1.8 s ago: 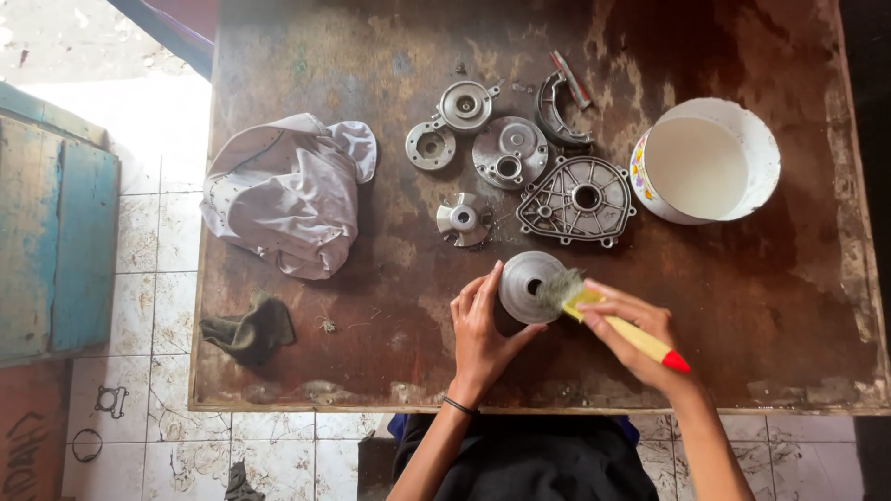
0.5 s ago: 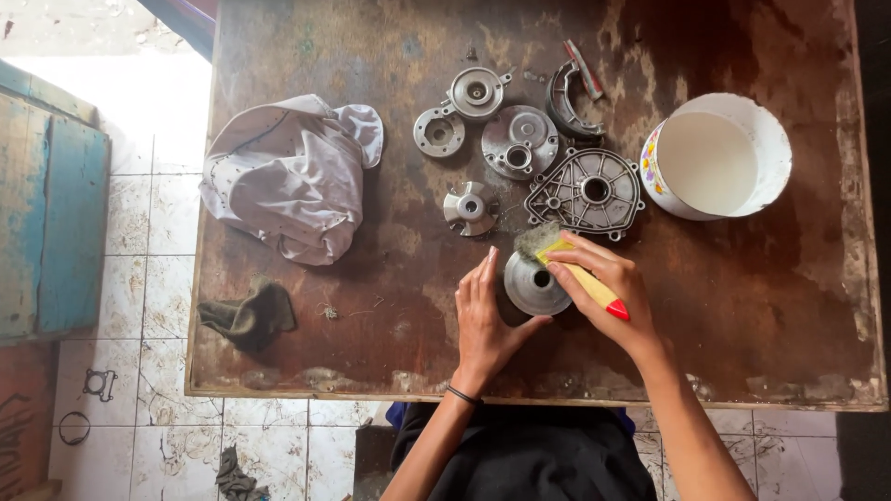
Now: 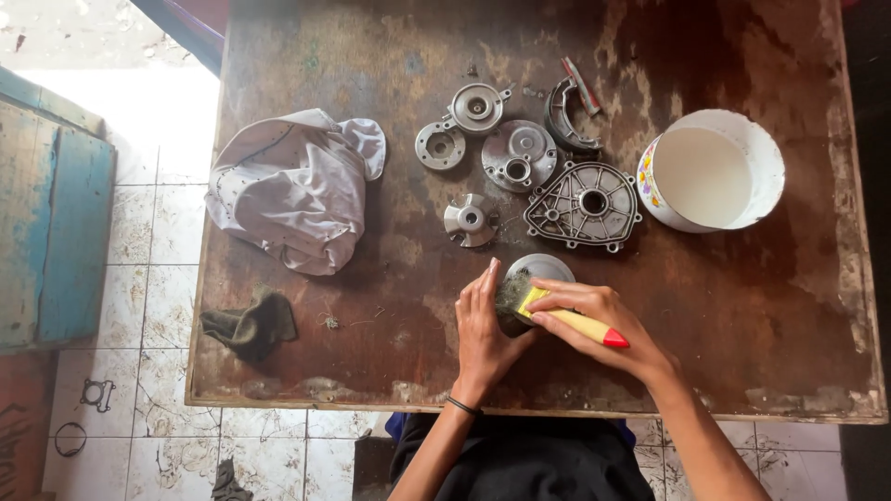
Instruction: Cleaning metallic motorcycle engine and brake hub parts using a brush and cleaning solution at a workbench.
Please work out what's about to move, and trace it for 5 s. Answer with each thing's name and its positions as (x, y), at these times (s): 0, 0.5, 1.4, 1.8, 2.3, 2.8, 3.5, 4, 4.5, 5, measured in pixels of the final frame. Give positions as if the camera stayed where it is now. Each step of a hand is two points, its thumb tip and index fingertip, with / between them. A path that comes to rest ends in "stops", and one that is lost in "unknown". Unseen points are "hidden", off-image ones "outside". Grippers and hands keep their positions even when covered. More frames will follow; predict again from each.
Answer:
yellow paintbrush with red tip: (561, 315) (588, 305) (600, 311) (590, 311) (590, 338) (602, 342) (585, 354) (587, 319) (715, 276) (735, 212)
right hand: (546, 311)/(537, 297) (559, 312)/(554, 300) (571, 322)/(565, 313) (562, 317)/(559, 306) (569, 332)/(564, 320) (584, 338)/(582, 330) (571, 335)/(569, 327) (562, 310)/(560, 297) (710, 251)/(703, 243) (730, 196)/(731, 189)

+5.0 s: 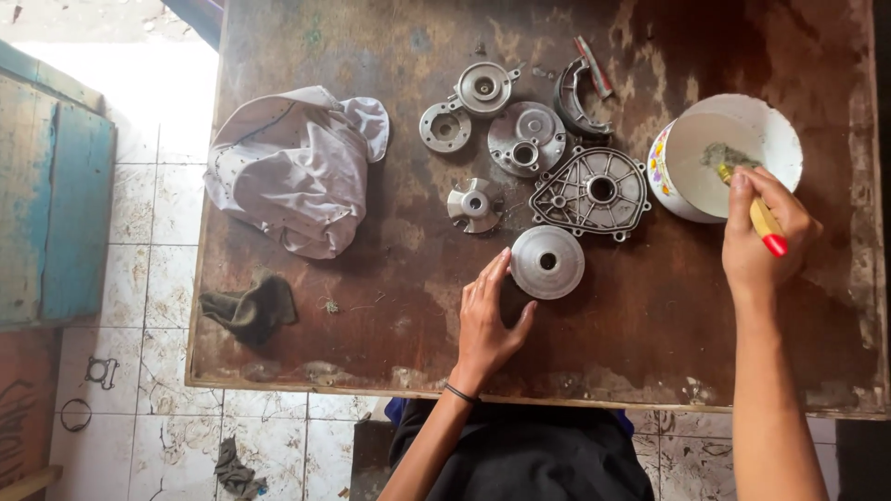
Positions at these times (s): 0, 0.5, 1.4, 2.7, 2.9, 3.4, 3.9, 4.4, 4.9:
yellow paintbrush with red tip: (746, 199) (725, 247) (598, 319) (588, 301) (564, 314) (614, 275) (587, 306) (582, 267) (547, 313)
left hand: (533, 305)/(504, 250) (532, 302)/(508, 251) (524, 303)/(518, 261) (526, 307)/(507, 256) (527, 308)/(499, 255) (528, 306)/(508, 257) (528, 307)/(507, 257) (526, 309)/(492, 253) (524, 306)/(488, 253)
right hand: (743, 183)/(743, 175) (724, 223)/(721, 211) (585, 307)/(582, 288) (569, 287)/(569, 267) (543, 306)/(541, 284) (589, 258)/(597, 235) (548, 293)/(545, 269) (559, 258)/(551, 231) (539, 296)/(509, 277)

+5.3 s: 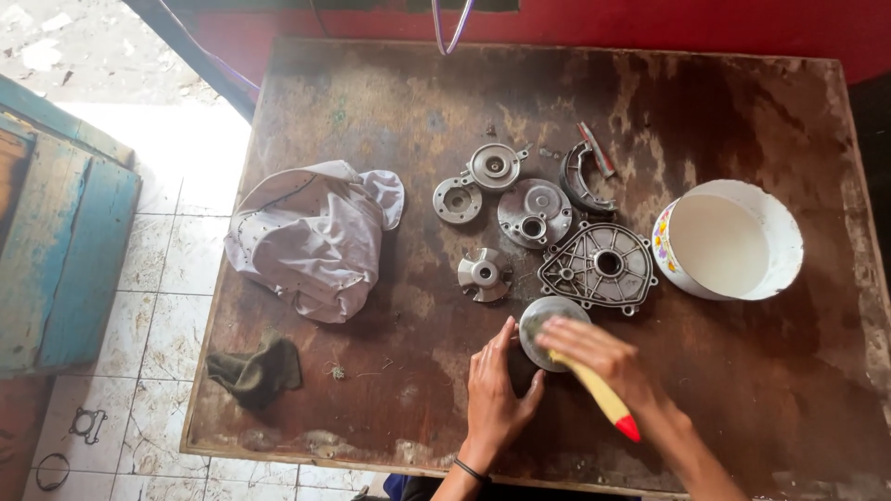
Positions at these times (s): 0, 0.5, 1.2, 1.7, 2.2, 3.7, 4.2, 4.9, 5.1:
yellow paintbrush with red tip: (585, 376) (590, 400) (585, 435) (616, 388) (574, 407) (609, 424) (623, 409) (599, 379) (570, 400)
left hand: (540, 374)/(506, 318) (542, 372)/(516, 321) stops
right hand: (565, 356)/(540, 339) (574, 378)/(552, 348) (568, 406)/(553, 384) (592, 362)/(588, 335) (565, 389)/(542, 360) (588, 394)/(576, 371) (603, 388)/(591, 358) (580, 357)/(573, 330) (566, 382)/(542, 353)

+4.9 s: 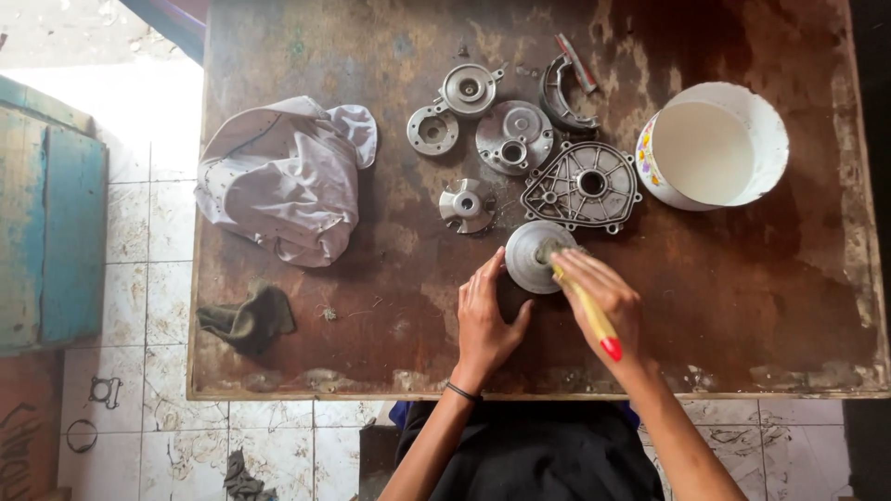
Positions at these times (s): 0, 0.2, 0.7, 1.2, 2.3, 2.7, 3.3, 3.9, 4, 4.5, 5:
yellow paintbrush with red tip: (582, 299) (554, 321) (560, 316) (774, 144) (785, 137) (583, 274) (579, 308) (556, 325) (559, 332) (583, 315) (570, 335)
left hand: (530, 304)/(498, 250) (526, 302)/(497, 248) (531, 304)/(500, 250) (532, 304)/(532, 263) (543, 308)/(543, 263) (550, 301)/(538, 262) (541, 296)/(533, 247) (540, 296)/(518, 238) (526, 289)/(513, 234) (530, 305)/(520, 241) (519, 308)/(522, 226)
right hand: (562, 279)/(554, 253) (549, 305)/(524, 278) (546, 293)/(532, 267) (741, 139)/(753, 123) (735, 120)/(731, 104) (553, 259)/(552, 232) (559, 291)/(560, 267) (553, 302)/(539, 270) (550, 310)/(526, 280) (568, 293)/(568, 264) (550, 315)/(538, 286)

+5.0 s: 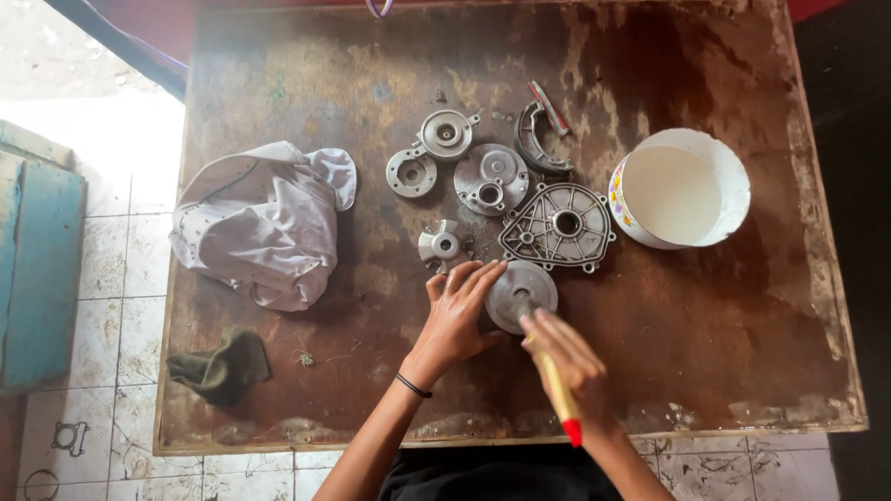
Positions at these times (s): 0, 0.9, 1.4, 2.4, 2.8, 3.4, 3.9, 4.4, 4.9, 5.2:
yellow paintbrush with red tip: (550, 373) (549, 361) (535, 372) (563, 354) (560, 371) (532, 388) (552, 342) (536, 359) (540, 311) (549, 297)
left hand: (500, 343)/(502, 262) (522, 338)/(480, 265) (516, 323)/(475, 260) (522, 335)/(486, 267) (518, 331)/(487, 263) (511, 326)/(488, 266) (524, 335)/(492, 268) (517, 332)/(489, 268) (522, 335)/(478, 265) (524, 336)/(477, 263)
right hand: (531, 351)/(517, 323) (540, 328)/(541, 303) (523, 346)/(522, 318) (533, 339)/(528, 312) (540, 355)/(517, 333) (521, 361)/(507, 334) (531, 331)/(520, 306) (545, 327)/(518, 307) (536, 306)/(503, 291) (544, 299)/(513, 278)

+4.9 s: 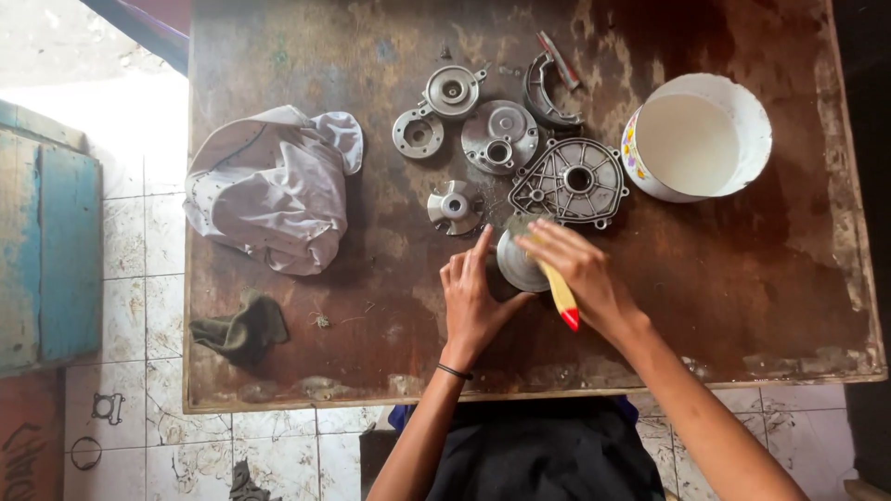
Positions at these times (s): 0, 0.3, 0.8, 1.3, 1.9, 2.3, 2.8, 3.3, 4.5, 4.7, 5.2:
yellow paintbrush with red tip: (548, 273) (558, 258) (572, 278) (590, 288) (611, 261) (555, 283) (548, 277) (545, 353) (588, 316) (572, 346) (568, 303)
right hand: (545, 268)/(510, 254) (552, 261)/(520, 240) (549, 273)/(528, 245) (571, 261)/(575, 235) (577, 260)/(579, 237) (542, 259)/(537, 236) (530, 276)/(510, 249) (525, 328)/(510, 305) (569, 312)/(551, 282) (562, 328)/(533, 304) (555, 281)/(551, 254)

